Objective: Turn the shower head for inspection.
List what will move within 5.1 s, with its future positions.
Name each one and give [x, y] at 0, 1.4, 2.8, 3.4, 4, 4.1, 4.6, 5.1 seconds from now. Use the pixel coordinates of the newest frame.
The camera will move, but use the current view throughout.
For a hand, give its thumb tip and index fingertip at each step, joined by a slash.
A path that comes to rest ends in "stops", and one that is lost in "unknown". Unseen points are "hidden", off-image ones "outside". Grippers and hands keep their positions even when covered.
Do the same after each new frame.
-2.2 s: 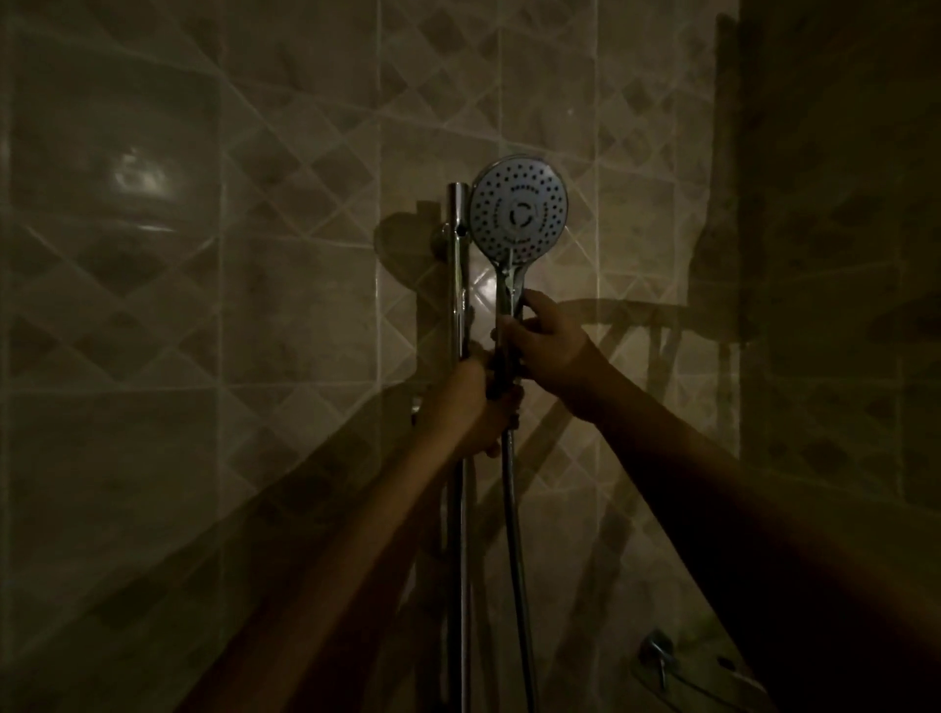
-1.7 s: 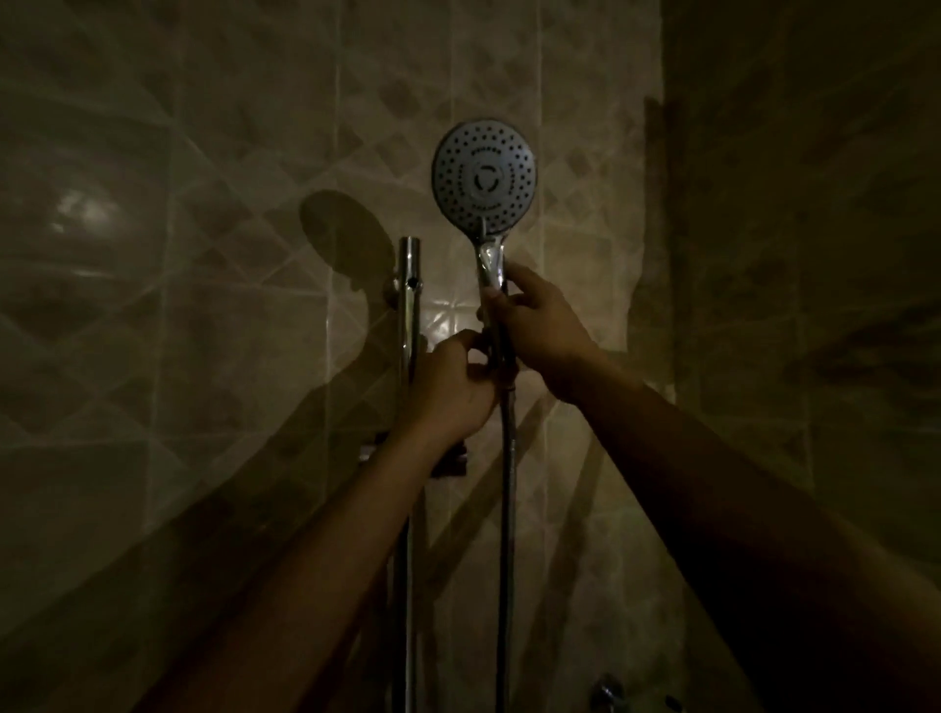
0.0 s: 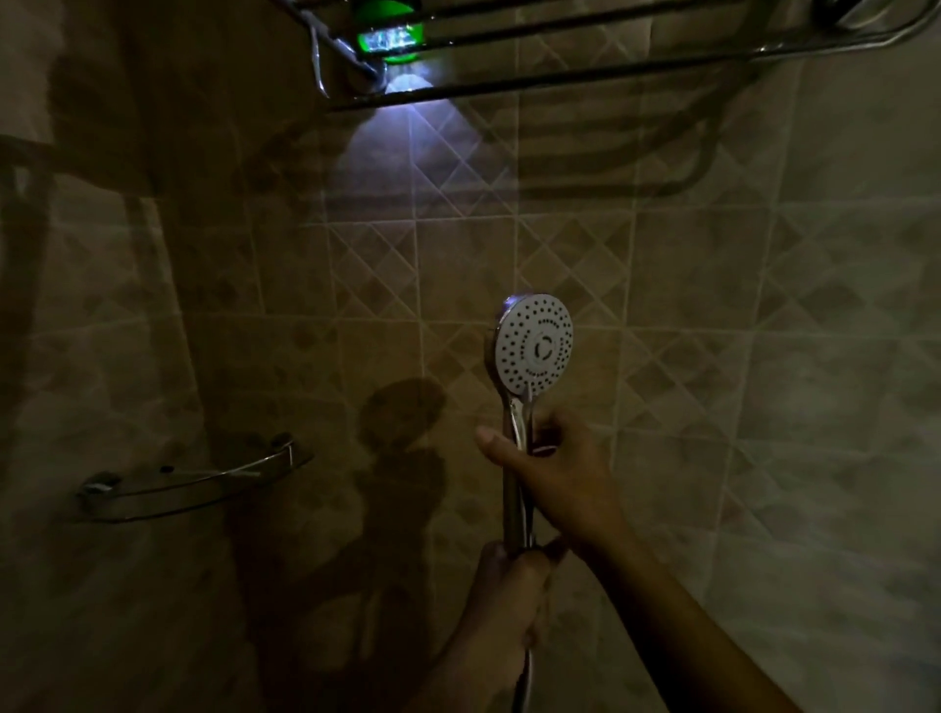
chrome handheld shower head: [522, 400] [525, 446] stops
flexible metal shower hose: [525, 681] outside outside outside outside outside outside outside
left hand: [560, 553]/[546, 564] [574, 585]/[552, 582] [575, 593]/[560, 590] [575, 598]/[564, 599] [569, 592]/[544, 587] [569, 589]/[542, 579] [580, 591]/[550, 581] [575, 595]/[558, 599]
right hand: [480, 432]/[512, 445] [507, 500]/[511, 497] [505, 515]/[519, 485] [522, 515]/[517, 478] [509, 507]/[501, 492] [504, 504]/[507, 503] [516, 511]/[522, 497] [522, 511]/[512, 500]

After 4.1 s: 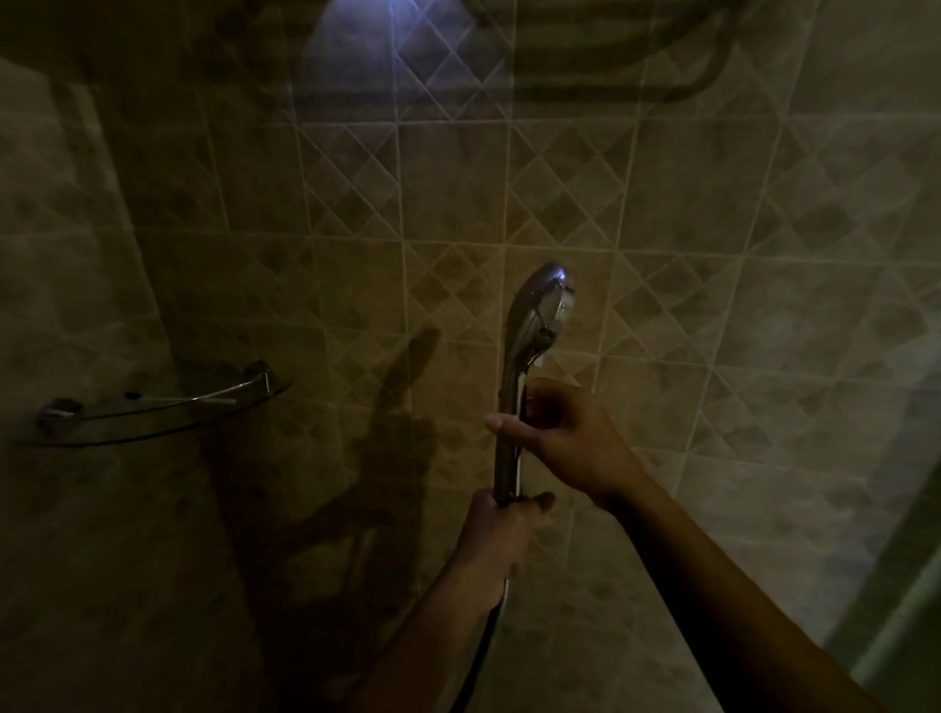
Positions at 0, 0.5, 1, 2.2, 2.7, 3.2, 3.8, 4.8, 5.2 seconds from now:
flexible metal shower hose: [487, 638] [493, 638] [487, 648] [483, 657] [483, 659] [480, 657] [485, 654] stops
left hand: [553, 496]/[526, 491] [563, 498]/[533, 492] [559, 501]/[541, 507] [562, 502]/[537, 503] [557, 503]/[542, 503] [555, 501]/[534, 498] [559, 502]/[531, 494] [565, 504]/[536, 499] [560, 511]/[543, 518]
right hand: [494, 415]/[497, 415] [506, 422]/[512, 411] [512, 421]/[502, 413] [517, 415]/[510, 420] [514, 426]/[507, 409] [514, 421]/[506, 407] [512, 418]/[516, 421] [515, 425]/[512, 400] [515, 419]/[513, 402]

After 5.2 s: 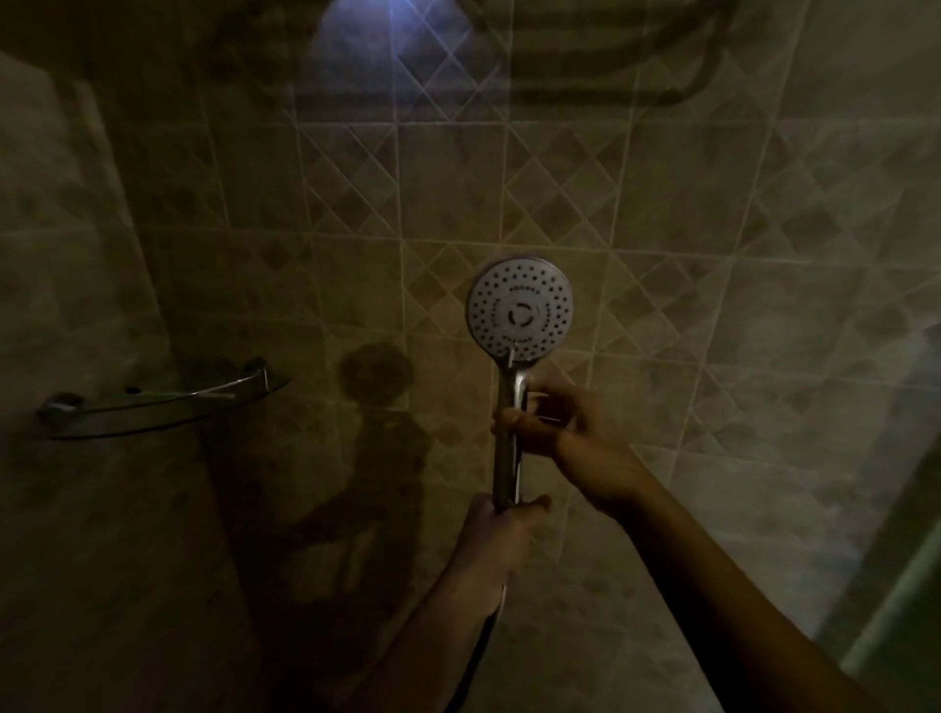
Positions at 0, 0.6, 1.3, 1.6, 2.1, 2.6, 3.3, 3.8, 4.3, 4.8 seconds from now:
chrome handheld shower head: [513, 368] [518, 365] [512, 362] [496, 357] [480, 387] [466, 508] outside outside outside [490, 608]
flexible metal shower hose: [482, 644] [484, 638] [456, 619] [427, 609] [375, 622] outside outside outside outside outside
left hand: [551, 504]/[535, 511] [553, 486]/[525, 480] [529, 480]/[508, 481] [507, 478]/[491, 480] [477, 503]/[475, 518] [462, 600]/[439, 632] outside outside outside [497, 677]/[500, 663]
right hand: [508, 413]/[506, 397] [502, 402]/[501, 395] [484, 405]/[493, 388] [473, 402]/[478, 370] [459, 398]/[450, 392] [466, 519]/[456, 509] outside outside outside [489, 623]/[481, 618]

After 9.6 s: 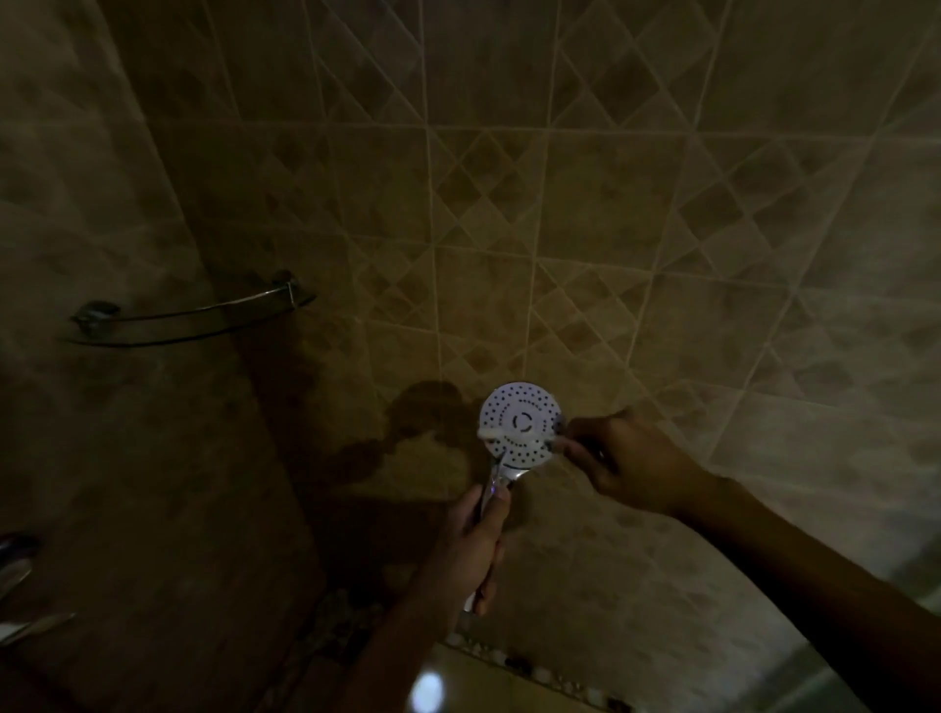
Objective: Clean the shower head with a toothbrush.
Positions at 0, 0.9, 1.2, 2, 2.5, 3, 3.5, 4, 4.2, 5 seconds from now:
chrome handheld shower head: [509, 470] [520, 495] [517, 498] [520, 508] [523, 510] [518, 503] [525, 504] [527, 510] [528, 509] [520, 515]
pale toothbrush with dark bristles: [532, 438] [574, 447] [568, 418] [558, 486] [579, 445] [580, 443] [566, 487] [613, 425] [583, 483] [597, 488]
left hand: [509, 490]/[512, 517] [521, 516]/[523, 542] [516, 520]/[520, 547] [523, 533]/[531, 561] [527, 534]/[531, 561] [521, 527]/[525, 553] [527, 528]/[532, 553] [528, 531]/[535, 557] [529, 531]/[537, 558] [520, 539]/[531, 567]
right hand: [551, 440]/[564, 459] [577, 450]/[586, 466] [589, 435]/[601, 454] [586, 497]/[602, 516] [608, 464]/[621, 486] [601, 457]/[612, 476] [598, 496]/[614, 515] [635, 441]/[647, 468] [611, 493]/[625, 513] [629, 503]/[637, 522]

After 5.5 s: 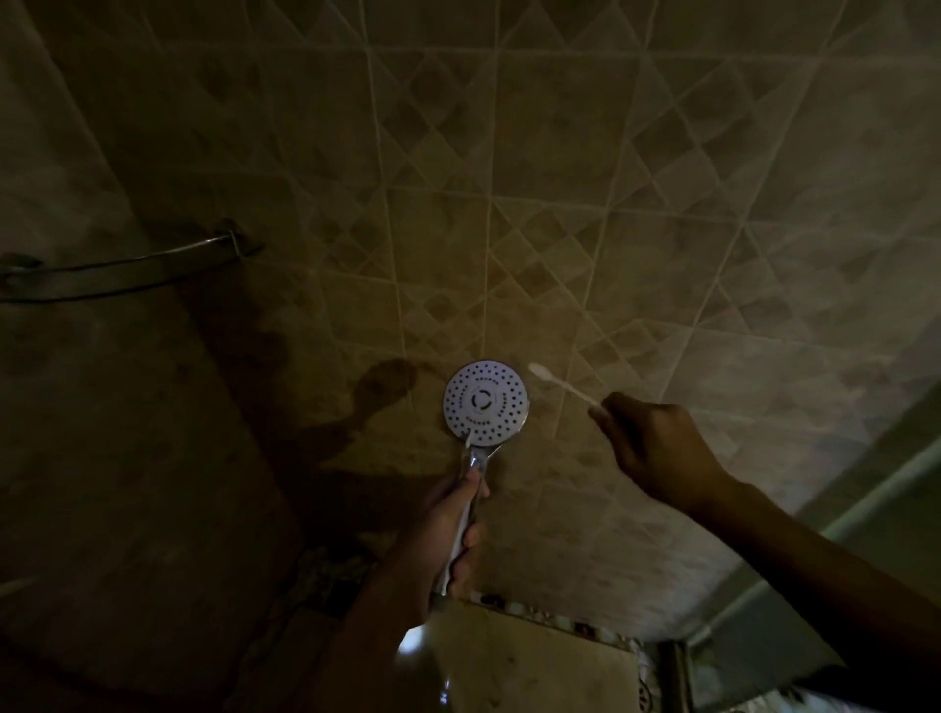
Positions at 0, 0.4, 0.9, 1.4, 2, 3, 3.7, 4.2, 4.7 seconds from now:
chrome handheld shower head: [476, 448] [466, 450] [466, 451] [464, 446] [457, 457] [380, 467] [44, 368] outside outside
pale toothbrush with dark bristles: [576, 393] [551, 409] [552, 383] [523, 418] [510, 410] [432, 350] [98, 218] [122, 249] [130, 253]
left hand: [475, 469]/[488, 497] [467, 472]/[478, 496] [470, 475]/[479, 497] [466, 471]/[474, 494] [461, 481]/[467, 502] [379, 491]/[390, 515] [57, 392]/[82, 411] outside/[24, 389] [21, 361]/[32, 377]
right hand: [593, 405]/[602, 427] [574, 418]/[579, 435] [570, 397]/[578, 412] [543, 422]/[553, 434] [529, 412]/[546, 431] [451, 361]/[468, 382] [138, 223]/[135, 233] [144, 247]/[151, 247] [156, 247]/[168, 244]

